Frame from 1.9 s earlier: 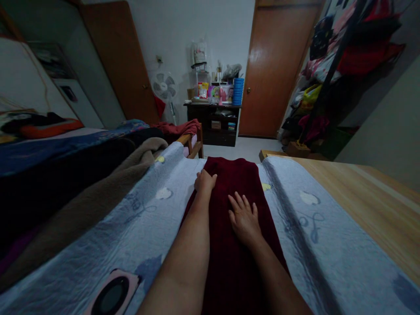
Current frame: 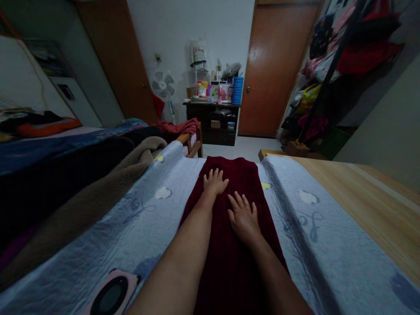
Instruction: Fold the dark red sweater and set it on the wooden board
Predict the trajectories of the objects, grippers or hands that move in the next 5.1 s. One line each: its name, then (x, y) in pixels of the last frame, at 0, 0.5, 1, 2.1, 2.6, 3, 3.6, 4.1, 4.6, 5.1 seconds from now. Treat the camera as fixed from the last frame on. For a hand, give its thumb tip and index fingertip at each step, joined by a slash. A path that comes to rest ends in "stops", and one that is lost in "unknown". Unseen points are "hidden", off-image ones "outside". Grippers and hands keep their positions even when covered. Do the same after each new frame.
dark red sweater: (230, 223) (230, 223) (229, 224) (230, 224) (230, 225) (230, 232) (229, 233) (226, 230) (226, 228) (225, 225)
left hand: (228, 180)/(224, 172) (206, 175)/(200, 172) (207, 174)/(204, 174) (222, 171)/(219, 165) (228, 180)/(221, 173) (222, 191)/(222, 185) (228, 213)/(222, 196) (232, 216)/(229, 199) (239, 220)/(236, 199) (253, 230)/(245, 207)

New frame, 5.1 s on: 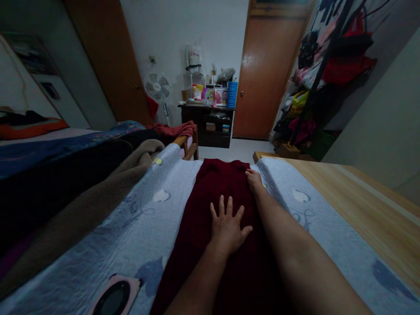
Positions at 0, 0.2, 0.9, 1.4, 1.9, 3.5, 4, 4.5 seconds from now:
left hand: (252, 228)/(244, 207) (253, 230)/(244, 207) (253, 230)/(239, 203) (251, 229)/(235, 202) (236, 216)/(232, 201) (210, 170)/(205, 169) (217, 167)/(212, 165) (217, 170)/(210, 168)
right hand: (245, 172)/(244, 170) (247, 174)/(245, 172) (237, 178)/(240, 175) (232, 180)/(240, 172) (233, 185)/(233, 185) (221, 196)/(224, 187) stops

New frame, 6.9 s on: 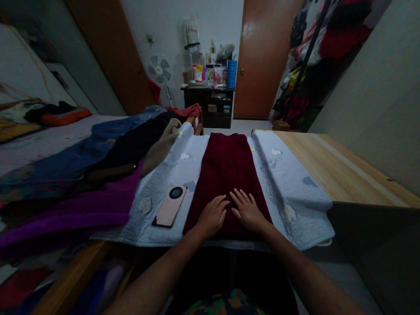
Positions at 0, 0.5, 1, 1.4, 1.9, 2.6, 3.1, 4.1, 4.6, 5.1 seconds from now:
left hand: (225, 210)/(230, 203) (229, 242)/(234, 210) (221, 232)/(231, 210) (222, 233)/(231, 212) (220, 221)/(227, 214) (219, 218)/(226, 212) (223, 226)/(224, 215) (222, 229)/(224, 229) (222, 233)/(229, 215) (226, 219)/(232, 217)
right hand: (233, 209)/(229, 194) (240, 231)/(234, 214) (241, 239)/(234, 212) (242, 230)/(231, 208) (240, 220)/(230, 209) (233, 227)/(227, 208) (229, 226)/(227, 211) (235, 221)/(227, 209) (245, 229)/(238, 215) (242, 228)/(236, 220)

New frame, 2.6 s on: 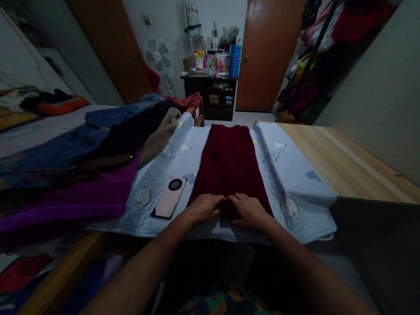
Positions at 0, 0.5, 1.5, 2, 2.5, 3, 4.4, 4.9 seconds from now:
left hand: (219, 211)/(225, 205) (222, 219)/(224, 208) (221, 222)/(224, 222) (221, 226)/(229, 208) (226, 213)/(232, 211) (233, 219)/(237, 212) (239, 211)/(240, 212) (241, 217)/(243, 217)
right hand: (233, 221)/(227, 201) (229, 220)/(227, 205) (235, 214)/(226, 202) (245, 223)/(238, 209) (242, 221)/(236, 213) (244, 221)/(236, 209) (265, 215)/(252, 212) (254, 226)/(248, 217)

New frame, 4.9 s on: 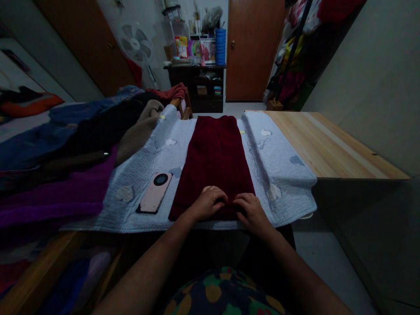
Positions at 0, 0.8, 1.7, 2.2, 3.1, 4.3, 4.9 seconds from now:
left hand: (225, 205)/(228, 204) (229, 207)/(229, 205) (226, 222)/(228, 206) (222, 211)/(229, 205) (227, 218)/(227, 211) (224, 213)/(228, 213) (211, 202)/(218, 200)
right hand: (238, 212)/(232, 204) (249, 209)/(237, 202) (250, 214)/(245, 201) (251, 213)/(248, 195) (256, 216)/(249, 203) (240, 196)/(229, 189) (222, 182)/(214, 175)

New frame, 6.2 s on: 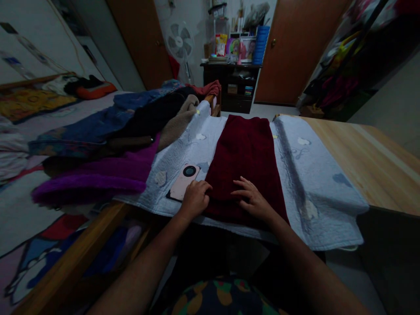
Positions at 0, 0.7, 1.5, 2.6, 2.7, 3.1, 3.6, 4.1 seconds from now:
left hand: (204, 196)/(213, 191) (204, 203)/(220, 192) (224, 219)/(224, 206) (242, 187)/(240, 172) (243, 188)/(238, 173) (241, 163)/(240, 162) (239, 145)/(237, 138) (243, 148)/(239, 138)
right hand: (240, 201)/(231, 195) (238, 214)/(227, 197) (232, 177)/(228, 172) (235, 159)/(237, 151) (234, 157)/(237, 148) (240, 154)/(239, 147) (248, 152)/(244, 144) (243, 141)/(242, 135)

